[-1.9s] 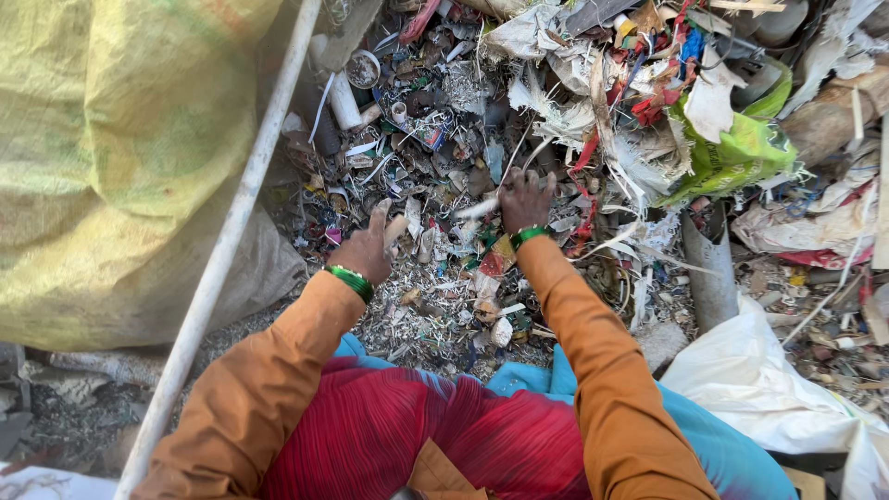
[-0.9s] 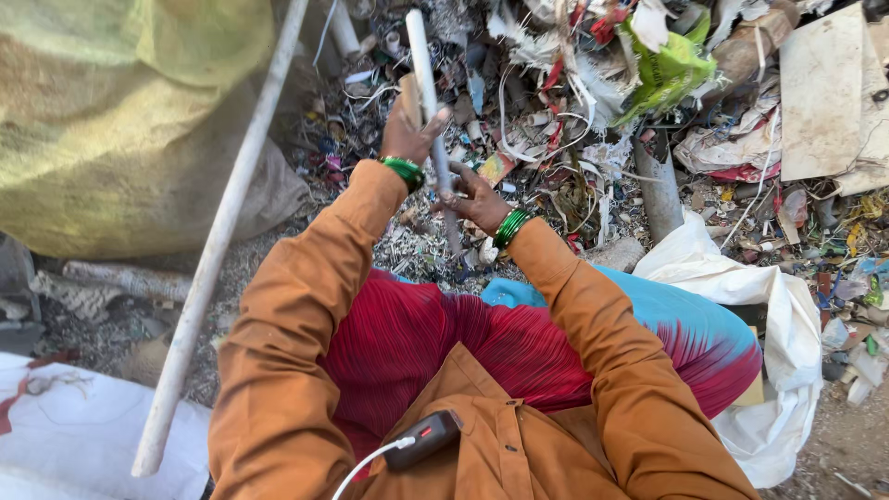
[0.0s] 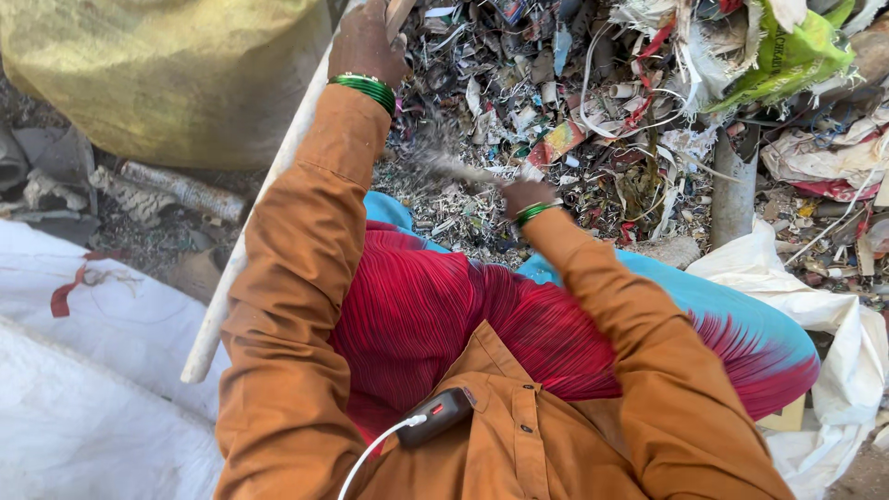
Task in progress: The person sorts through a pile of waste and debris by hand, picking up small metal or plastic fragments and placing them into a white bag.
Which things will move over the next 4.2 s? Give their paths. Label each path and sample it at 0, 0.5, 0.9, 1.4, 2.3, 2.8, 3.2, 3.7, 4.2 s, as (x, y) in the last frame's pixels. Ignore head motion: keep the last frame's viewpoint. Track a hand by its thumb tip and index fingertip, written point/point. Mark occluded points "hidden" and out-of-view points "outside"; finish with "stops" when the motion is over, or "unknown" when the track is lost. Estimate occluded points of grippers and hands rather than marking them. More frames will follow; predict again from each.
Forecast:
short white plastic pipe: (475, 174) (474, 213) (570, 172) (623, 173) (503, 254) (559, 199) (544, 202) (492, 228) (481, 222)
short tan pipe piece: (399, 14) (435, 32) (428, 45) (442, 76) (469, 127) (458, 137) (457, 132) (457, 139) (446, 127)
left hand: (400, 40)/(382, 9) (425, 61)/(417, 30) (416, 71)/(411, 41) (426, 95)/(419, 77) (447, 139)/(450, 126) (440, 145)/(439, 137) (441, 144)/(440, 133) (439, 148)/(440, 137) (429, 133)/(430, 127)
right hand: (514, 202)/(503, 189) (511, 235)/(508, 224) (606, 209)/(598, 200) (627, 210)/(647, 207) (531, 268)/(529, 264) (592, 231)/(597, 233) (572, 233)/(573, 227) (517, 246)/(517, 242) (513, 245)/(510, 237)

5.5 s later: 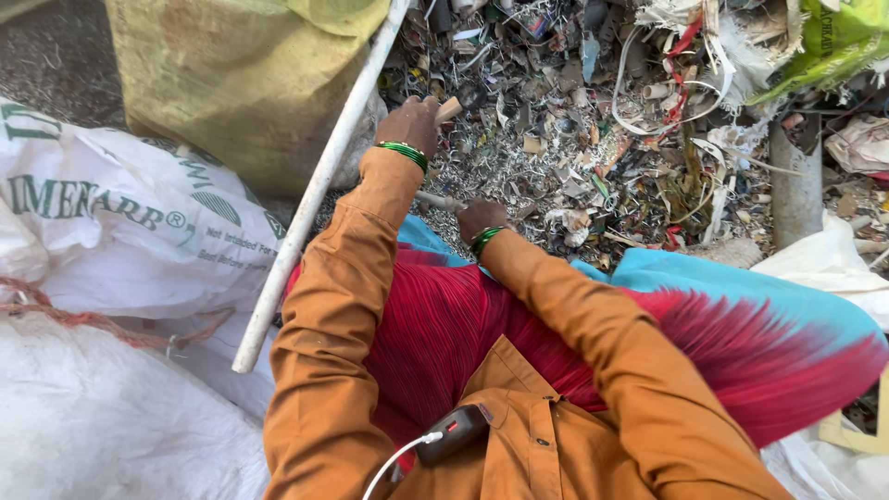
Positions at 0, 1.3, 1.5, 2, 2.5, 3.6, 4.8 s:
short white plastic pipe: (447, 204) (448, 208) (494, 164) (453, 194) (413, 225) (433, 221) (537, 141)
short tan pipe piece: (446, 110) (413, 128) (412, 129) (412, 130) (401, 130) (413, 149) (411, 155)
left hand: (431, 125)/(428, 110) (396, 137)/(396, 131) (395, 141)/(395, 133) (395, 146)/(397, 133) (380, 143)/(384, 136) (392, 160)/(396, 153) (393, 164)/(395, 158)
right hand: (470, 216)/(472, 210) (486, 221)/(482, 211) (524, 188)/(518, 181) (431, 225)/(430, 222) (438, 229)/(430, 226) (463, 229)/(460, 225) (561, 173)/(568, 175)

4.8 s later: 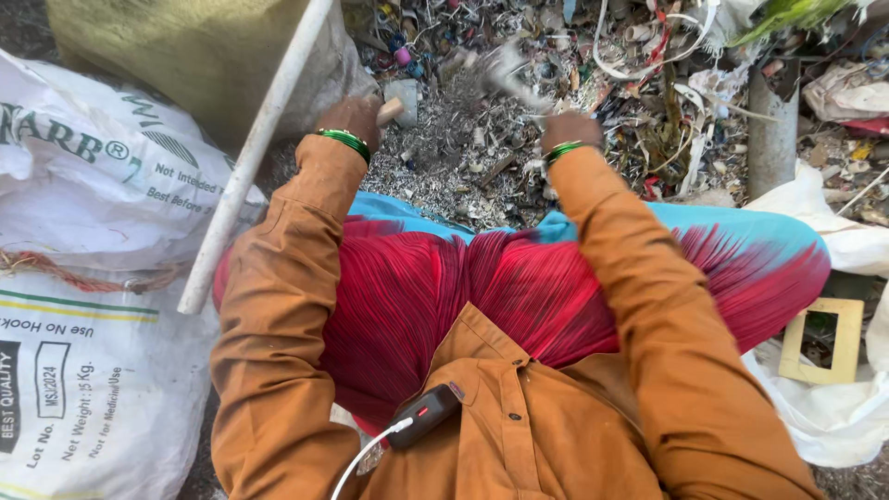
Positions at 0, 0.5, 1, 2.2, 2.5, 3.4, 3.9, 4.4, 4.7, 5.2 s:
short white plastic pipe: (525, 94) (485, 169) (499, 196) (517, 204) (651, 90) (550, 207) (571, 168) (540, 113) (565, 100) (519, 123)
short tan pipe piece: (389, 111) (438, 233) (440, 276) (437, 146) (428, 139) (498, 39) (476, 38) (503, 55) (496, 40) (523, 29)
left hand: (369, 122)/(372, 115) (411, 244)/(412, 234) (442, 277)/(425, 271) (419, 147)/(416, 147) (409, 148)/(406, 143) (513, 72)/(512, 49) (492, 72)/(487, 48) (514, 86)/(502, 56) (502, 71)/(497, 39) (528, 64)/(514, 32)
right hand: (550, 129)/(557, 131) (515, 191)/(513, 185) (527, 213)/(520, 198) (542, 214)/(545, 214) (673, 135)/(681, 141) (559, 226)/(560, 229) (595, 193)/(602, 202) (538, 145)/(524, 150) (571, 142)/(565, 142) (522, 132)/(512, 138)

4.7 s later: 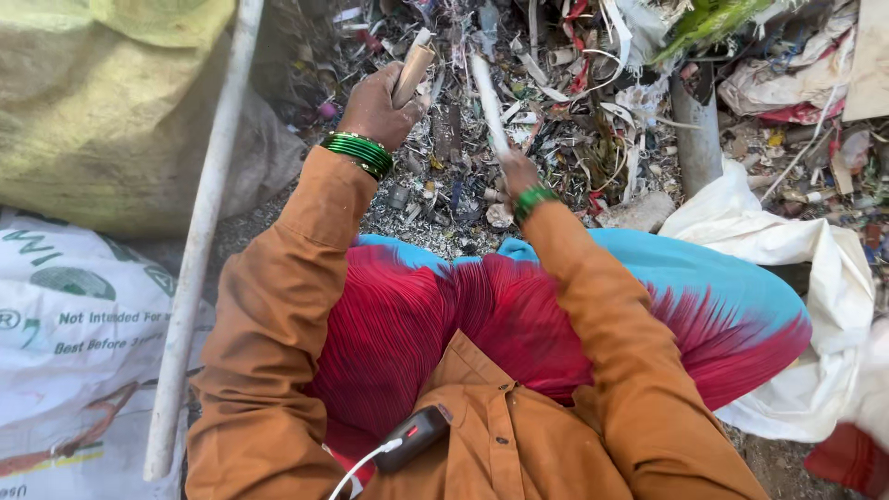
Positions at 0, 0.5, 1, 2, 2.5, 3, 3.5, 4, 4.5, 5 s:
short white plastic pipe: (493, 118) (455, 144) (528, 212) (535, 143) (498, 144) (445, 235) (563, 136) (556, 165) (489, 186) (580, 123)
short tan pipe piece: (411, 75) (435, 63) (471, 64) (468, 69) (470, 70) (450, 66) (393, 75) (397, 84) (401, 92) (399, 109)
red, yellow and white carton scrap: hidden (509, 103) (510, 125) (501, 97) (497, 84) (497, 122) (545, 81) (493, 123) stops
left hand: (422, 103)/(412, 73) (445, 94)/(427, 66) (475, 93)/(461, 58) (470, 96)/(459, 69) (473, 98)/(459, 69) (452, 95)/(439, 59) (404, 96)/(386, 71) (403, 107)/(385, 83) (403, 117)/(393, 101) (411, 201)/(416, 191)
right hand: (506, 157)/(501, 157) (459, 153)/(450, 160) (508, 213)/(498, 217) (534, 153)/(522, 169) (508, 141)/(503, 148) (472, 245)/(485, 258) (599, 177)/(606, 187) (576, 195)/(588, 198) (526, 209)/(528, 210) (615, 172)/(619, 152)

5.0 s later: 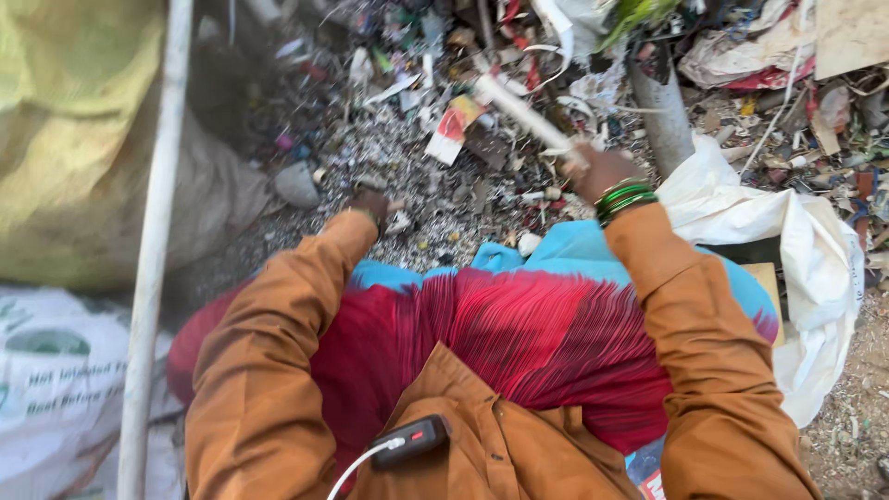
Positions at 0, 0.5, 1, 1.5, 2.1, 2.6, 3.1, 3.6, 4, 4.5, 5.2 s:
short white plastic pipe: (533, 122) (529, 176) (470, 223) (478, 232) stops
short tan pipe piece: (357, 131) (361, 144) (364, 155) (342, 168) (370, 180) (383, 187) (385, 163) (397, 131) (410, 121) (441, 81) (614, 74)
small grey pipe coupling: hidden hidden (388, 172) (356, 196) (376, 201) (391, 206) (389, 194) (406, 169) (425, 143) (497, 136) (611, 124)
bunch of off-white pipe fittings: hidden hidden hidden (399, 235) (408, 219) (412, 201) (418, 179) (485, 144) (462, 165) (584, 167) (781, 291)
left hand: (388, 217)/(393, 206) (368, 217)/(367, 209) (380, 176)/(372, 158) (358, 172)/(357, 185) (371, 189)/(359, 179) (384, 204)/(371, 196) (398, 173)/(393, 177) (417, 150)/(406, 154) (422, 112)/(422, 127) (464, 96)/(449, 82) (631, 106)/(612, 108)
right hand: (572, 165)/(575, 145) (560, 211)/(550, 190) (499, 225)/(487, 214) (402, 233)/(402, 228) (410, 220)/(413, 213) (410, 232)/(404, 219) (419, 185)/(411, 167) (454, 153)/(459, 148) (449, 165)/(463, 140) (553, 180)/(578, 151) (765, 281)/(788, 266)

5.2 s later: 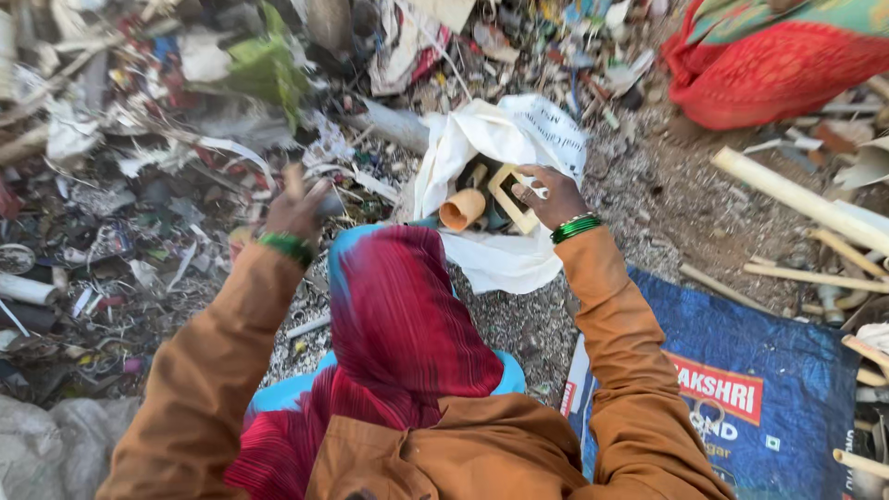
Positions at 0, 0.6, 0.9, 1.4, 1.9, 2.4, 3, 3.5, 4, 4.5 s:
bunch of small cream plastic pieces: hidden hidden hidden hidden hidden (361, 327) (354, 293) (366, 300) (361, 279) (364, 266)
left hand: (321, 186)/(323, 192) (294, 210)/(289, 198) (250, 362)/(240, 357) (297, 373)/(289, 378) (239, 402)/(233, 407) (318, 392)/(311, 390) (366, 351)/(367, 343) (362, 330)/(372, 323) (360, 319)/(356, 323) (364, 322)/(345, 313)
right hand: (517, 191)/(520, 168) (514, 170)/(512, 142) (313, 238)/(302, 226) (360, 315)/(358, 311) (351, 310)/(355, 306) (372, 323)/(372, 319) (355, 306)/(347, 293) (366, 307)/(363, 293) (364, 283)/(360, 275) (348, 263)/(352, 264)

